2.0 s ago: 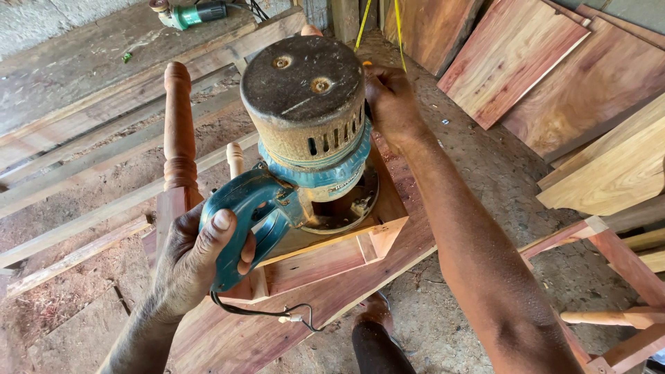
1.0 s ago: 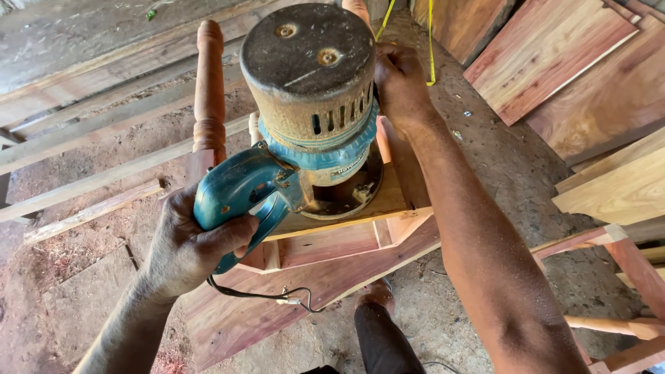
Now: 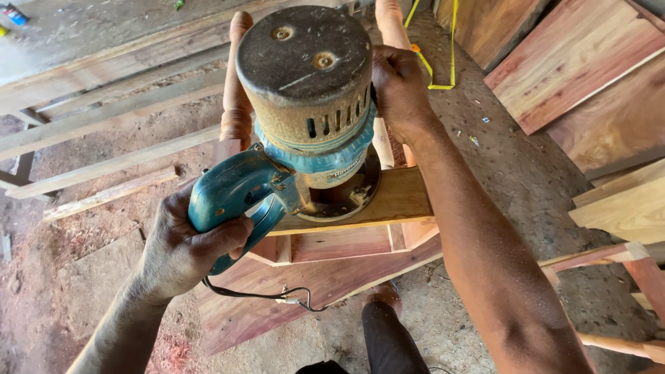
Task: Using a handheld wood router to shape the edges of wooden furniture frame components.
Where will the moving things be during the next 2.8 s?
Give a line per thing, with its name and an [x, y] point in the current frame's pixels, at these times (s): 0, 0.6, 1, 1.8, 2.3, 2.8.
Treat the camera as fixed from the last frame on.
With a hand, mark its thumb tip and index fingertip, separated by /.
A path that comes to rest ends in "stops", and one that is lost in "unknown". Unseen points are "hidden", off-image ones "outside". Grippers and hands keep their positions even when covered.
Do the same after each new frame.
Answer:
blue handheld wood router: [306, 143] [291, 144] [271, 142] [251, 145] stops
left hand: [243, 228]/[247, 201] [233, 230]/[234, 211] [212, 233]/[217, 199] [194, 235]/[196, 200] [194, 236]/[193, 212] [203, 224]/[183, 185]
right hand: [369, 48]/[356, 68] [349, 50]/[338, 67] [333, 43]/[331, 77] [314, 47]/[316, 81] [311, 39]/[313, 82] [313, 39]/[312, 81]

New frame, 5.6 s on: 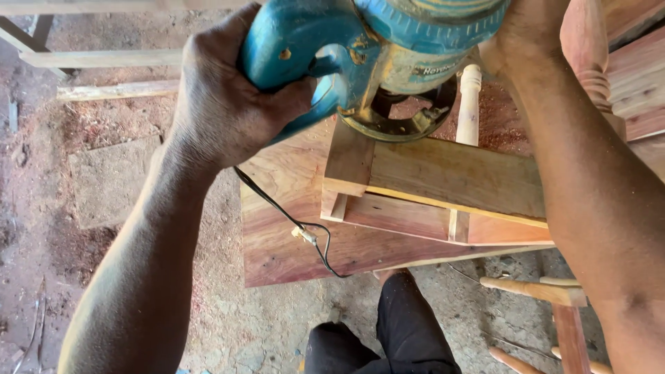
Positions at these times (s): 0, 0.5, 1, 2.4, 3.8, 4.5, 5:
blue handheld wood router: [410, 36] [421, 27] [423, 31] [416, 30] [378, 89] [387, 87] [388, 90]
left hand: [308, 85]/[302, 17] [314, 84]/[304, 24] [318, 89]/[312, 30] [329, 101]/[323, 53] [322, 168]/[312, 142] [319, 174]/[312, 147] [324, 176]/[315, 150]

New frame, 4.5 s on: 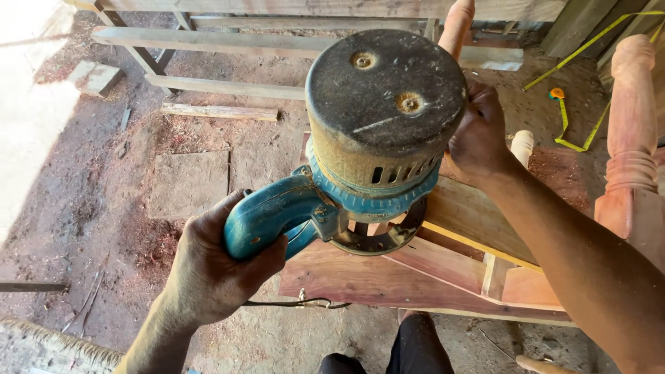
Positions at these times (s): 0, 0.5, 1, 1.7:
left hand: [282, 246]/[281, 222] [286, 248]/[284, 224] [281, 248]/[280, 217] [291, 229]/[285, 210]

